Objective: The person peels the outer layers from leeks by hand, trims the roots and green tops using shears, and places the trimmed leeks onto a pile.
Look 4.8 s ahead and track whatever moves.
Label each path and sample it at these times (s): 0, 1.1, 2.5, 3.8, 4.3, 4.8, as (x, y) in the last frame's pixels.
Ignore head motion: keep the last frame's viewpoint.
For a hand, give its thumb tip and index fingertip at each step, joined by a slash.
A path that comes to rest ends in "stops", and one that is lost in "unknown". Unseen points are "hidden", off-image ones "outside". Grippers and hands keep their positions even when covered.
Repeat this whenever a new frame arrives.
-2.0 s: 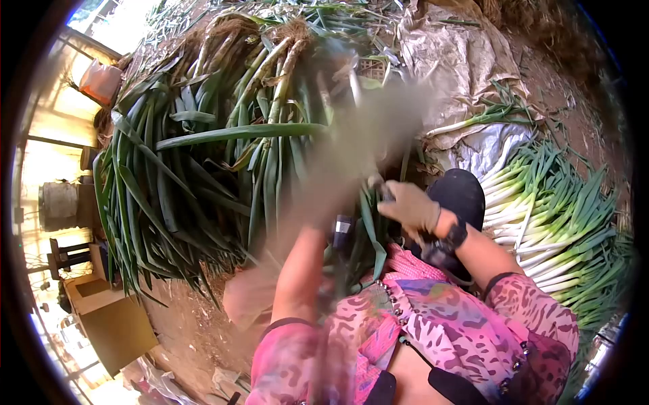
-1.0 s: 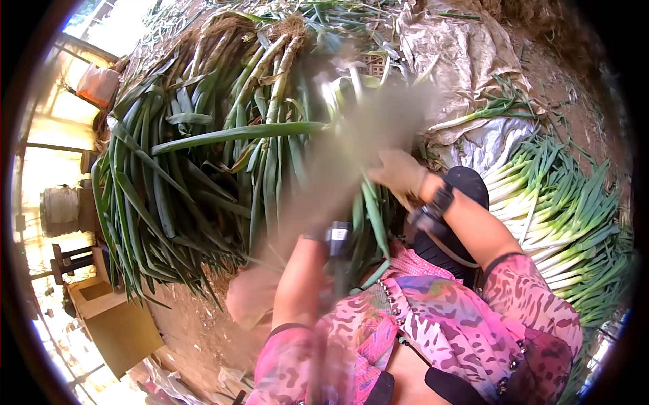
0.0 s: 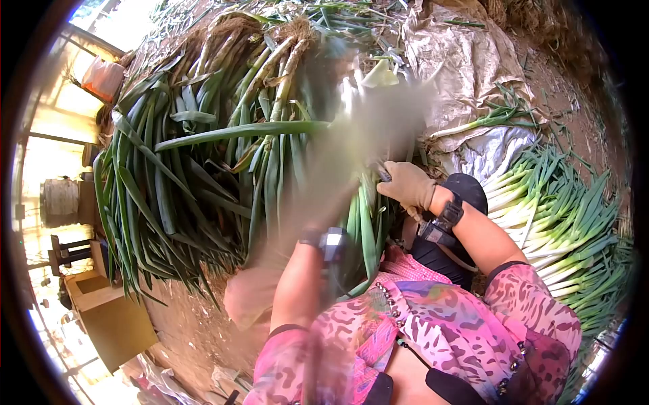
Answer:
air nozzle gun with hose: (382, 172) hidden hidden (362, 202) (353, 164) (383, 194)
leek with a straight green top: hidden hidden hidden (326, 170) (335, 177) (347, 179)
left hand: (364, 184)/(370, 178) (283, 350)/(247, 344) (285, 320)/(265, 311) (336, 180)/(327, 182) (342, 183)/(341, 183) (352, 192)/(349, 184)
right hand: (380, 179)/(389, 174) (327, 169)/(344, 167) (344, 168)/(335, 162) (369, 232)/(372, 210) (351, 181)/(358, 168) (391, 232)/(396, 213)

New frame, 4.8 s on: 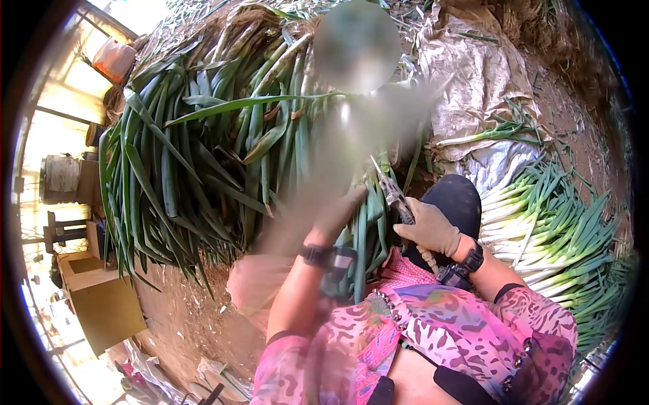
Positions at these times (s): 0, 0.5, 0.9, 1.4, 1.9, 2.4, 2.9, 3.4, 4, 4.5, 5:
air nozzle gun with hose: (392, 193) (379, 167) (384, 148) (380, 158) (379, 160) (394, 172) (395, 178) (385, 195) (380, 202) (377, 196) (381, 167)
leek with a straight green top: (358, 176) (368, 176) (363, 171) (365, 195) stops
thick leek with roots: hidden hidden hidden (299, 117) (299, 117) (295, 110) (318, 117) (348, 157) stops
left hand: (362, 189)/(358, 181) (382, 198)/(366, 190) (367, 187)/(367, 179) (307, 143)/(285, 135) (333, 170)/(322, 157) (297, 122)/(296, 118) (320, 144)/(313, 143) (353, 170)/(351, 169) (353, 174)/(349, 166) (355, 170)/(349, 165) (348, 170)/(344, 170)
right hand: (398, 231)/(404, 213) (379, 179)/(380, 167) (375, 160)/(383, 154) (377, 174)/(388, 164) (375, 175)/(387, 168) (389, 191)/(394, 174) (389, 200)/(389, 191) (383, 220)/(393, 211) (381, 226)/(390, 214) (377, 216)/(388, 209) (367, 154)/(374, 155)

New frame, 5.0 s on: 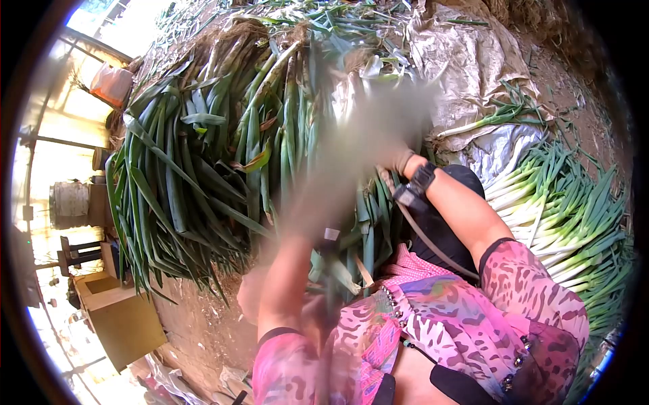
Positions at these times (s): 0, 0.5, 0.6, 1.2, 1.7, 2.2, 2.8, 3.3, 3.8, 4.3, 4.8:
air nozzle gun with hose: (379, 165) (387, 162) (386, 158) (368, 158) (378, 140) (372, 165) (371, 164) (372, 181) (366, 179) (363, 189) (364, 176)
leek with roots: hidden hidden hidden (309, 130) (330, 135) (329, 125) (330, 128) (331, 127) (327, 131) (323, 135) (330, 134)
left hand: (345, 172)/(342, 172) (342, 184)/(346, 188) (346, 187)/(351, 191) (322, 150)/(304, 142) (346, 176)/(333, 171) (356, 150)/(344, 140) (339, 148)/(322, 144) (347, 161)/(344, 158) (348, 163)/(337, 159) (342, 166)/(335, 157) (338, 160)/(325, 161)
right hand: (363, 154)/(371, 154) (377, 165)/(386, 165) (374, 151)/(382, 149) (366, 169)/(377, 161) (370, 146)/(380, 144) (367, 174)/(376, 165) (365, 176)/(377, 174) (375, 199)/(387, 188) (361, 195)/(374, 188) (363, 206)/(375, 198) (358, 184)/(368, 180)

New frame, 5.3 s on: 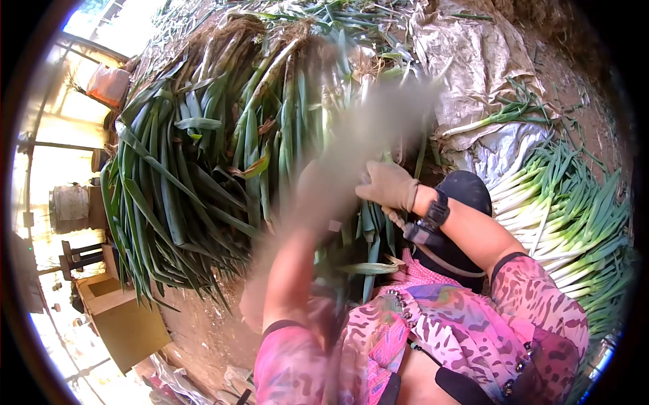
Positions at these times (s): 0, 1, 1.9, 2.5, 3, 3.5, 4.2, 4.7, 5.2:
air nozzle gun with hose: (364, 179) hidden (379, 169) (372, 160) (378, 154) (372, 159) (379, 156) (372, 162) (361, 178)
slender leek with roots: hidden hidden (296, 144) (306, 144) (304, 141) (305, 139) (328, 137) (329, 124) (329, 124)
leek with loose outer skin: hidden hidden hidden hidden hidden hidden (287, 139) (290, 136) (314, 137)
left hand: (344, 170)/(329, 169) (339, 180)/(326, 180) (345, 159)/(332, 152) (342, 192)/(340, 188) (342, 200)/(338, 197) (345, 194)/(335, 192) (338, 167)/(328, 162) (296, 159)/(282, 157) (343, 173)/(326, 164)
right hand: (360, 187)/(372, 178) (334, 123)/(345, 126) (372, 182)/(386, 181) (364, 165)/(375, 164) (351, 143)/(357, 136) (349, 145)/(357, 141) (371, 168)/(385, 161) (369, 172)/(381, 165) (355, 197)/(368, 186)

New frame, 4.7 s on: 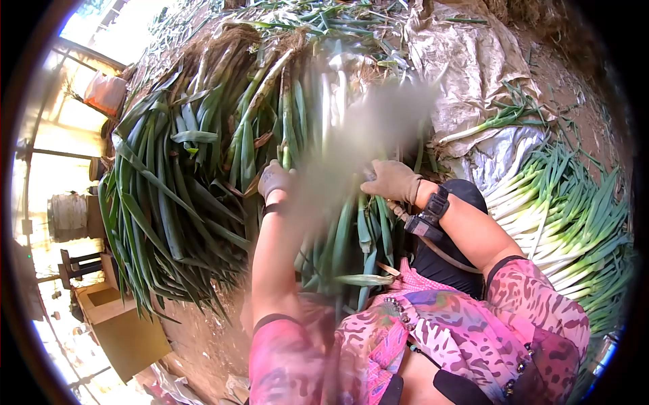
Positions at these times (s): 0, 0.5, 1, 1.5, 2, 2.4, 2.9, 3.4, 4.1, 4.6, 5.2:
air nozzle gun with hose: (369, 174) (357, 193) (348, 176) (360, 201) (359, 208) (357, 185) (355, 211) (356, 218) (358, 181) (382, 185) hidden
leek with loose outer skin: (287, 149) (311, 151) (315, 154) (312, 152) (310, 151) (310, 160) (311, 159) (311, 158) (317, 165) (308, 161) hidden
left hand: (293, 172)/(279, 170) (340, 187)/(323, 178) (335, 179)/(325, 177) (330, 174)/(310, 167) (334, 175)/(315, 178) (348, 193)/(326, 189) (340, 197)/(331, 190) (331, 196)/(298, 183) (340, 214)/(320, 203) (328, 202)/(324, 189) (337, 159)/(323, 157)
right hand: (366, 185)/(378, 177) (353, 211)/(365, 199) (350, 190)/(362, 186) (359, 213)/(373, 201) (355, 218)/(369, 205) (323, 158)/(337, 166) (352, 219)/(366, 215) (355, 229)/(372, 221) (321, 153)/(334, 152) (374, 189)/(386, 181) (348, 146)/(357, 145)

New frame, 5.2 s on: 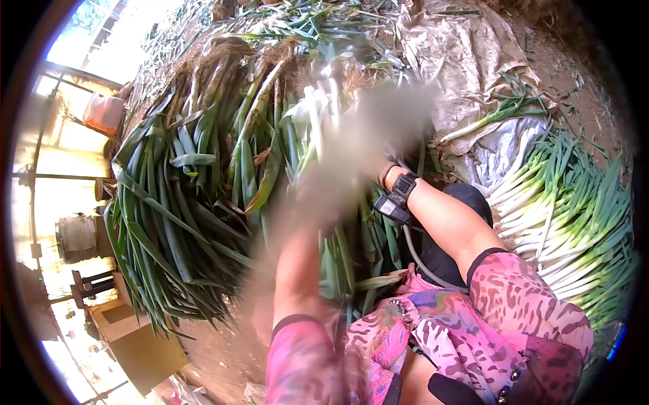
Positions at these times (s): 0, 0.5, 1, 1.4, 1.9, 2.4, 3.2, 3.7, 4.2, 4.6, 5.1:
bunch of peeled leeks: (332, 177) (326, 168) (328, 175) (296, 184) (319, 231) (311, 223) (360, 204) (321, 199) (57, 226) hidden hidden
handful of leek peelings: hidden hidden hidden hidden hidden hidden hidden (513, 49) (458, 64) hidden hidden
left hand: (336, 172)/(322, 170) (334, 162)/(334, 153) (333, 173)/(334, 165) (281, 151)/(290, 145) (315, 193)/(320, 173) (310, 210)/(317, 189) (373, 214)/(382, 191) (334, 201)/(339, 182) unknown
right hand: (347, 158)/(356, 154) (346, 131)/(352, 135) (333, 152)/(331, 164) (300, 152)/(302, 159) (314, 173)/(296, 177) (354, 180)/(355, 100) (425, 49)/(420, 43) (532, 33)/(512, 31) (473, 43)/(468, 41) (141, 381)/(97, 356) outside/(279, 395)

